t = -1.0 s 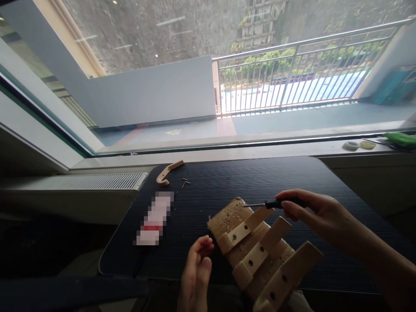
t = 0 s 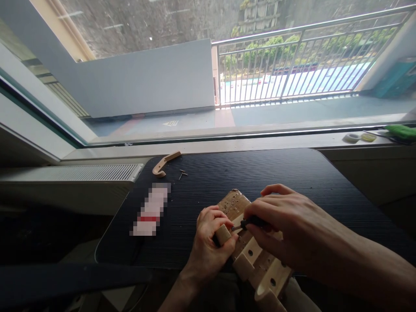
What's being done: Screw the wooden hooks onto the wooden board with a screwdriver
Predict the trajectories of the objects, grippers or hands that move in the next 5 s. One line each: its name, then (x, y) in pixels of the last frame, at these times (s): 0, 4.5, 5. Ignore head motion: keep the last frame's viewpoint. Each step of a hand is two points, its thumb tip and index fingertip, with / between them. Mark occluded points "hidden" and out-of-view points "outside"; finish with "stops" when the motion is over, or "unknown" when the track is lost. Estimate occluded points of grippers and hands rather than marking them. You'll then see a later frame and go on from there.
wooden board with three hooks: (251, 248) hidden (235, 220)

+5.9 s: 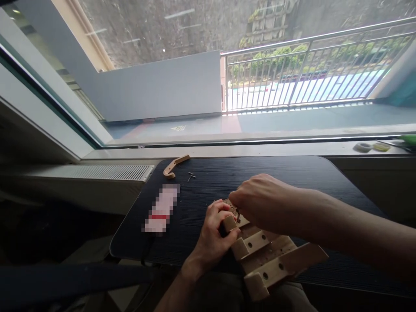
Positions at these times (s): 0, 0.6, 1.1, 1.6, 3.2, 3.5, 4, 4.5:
wooden board with three hooks: (260, 243) (260, 244) (260, 245) (260, 245) (258, 253) (261, 248) stops
black-handled screwdriver: (238, 211) (243, 210) (244, 209) (244, 207) hidden hidden (245, 216) (246, 215)
left hand: (235, 230)/(235, 222) (240, 223)/(240, 220) (239, 221)/(240, 220) (241, 226)/(240, 222) (239, 223)/(239, 228) (241, 222)/(241, 232) (241, 211)/(242, 226) (238, 220)/(240, 217)
right hand: (247, 210)/(247, 216) (252, 207)/(254, 215) (252, 206)/(255, 210) (255, 205)/(251, 210) (245, 213)/(243, 217) (254, 211)/(246, 211) (250, 207)/(248, 210) (255, 214)/(249, 216)

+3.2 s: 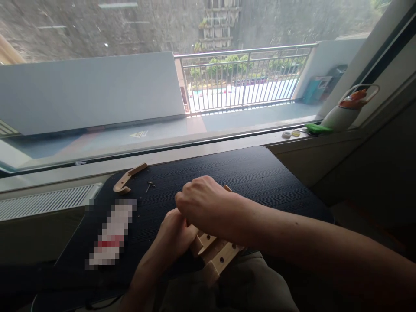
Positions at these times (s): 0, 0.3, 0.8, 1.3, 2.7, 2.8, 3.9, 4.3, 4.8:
left hand: (197, 220)/(197, 225) (198, 219)/(197, 228) (193, 209)/(198, 222) (190, 218)/(196, 215) stops
right hand: (194, 209)/(194, 214) (200, 206)/(195, 207) (198, 203)/(198, 206) (203, 208)/(198, 212) (196, 203)/(197, 208) (197, 202)/(197, 206) (198, 208)/(196, 211) (196, 206)/(195, 210) (193, 211)/(194, 212)

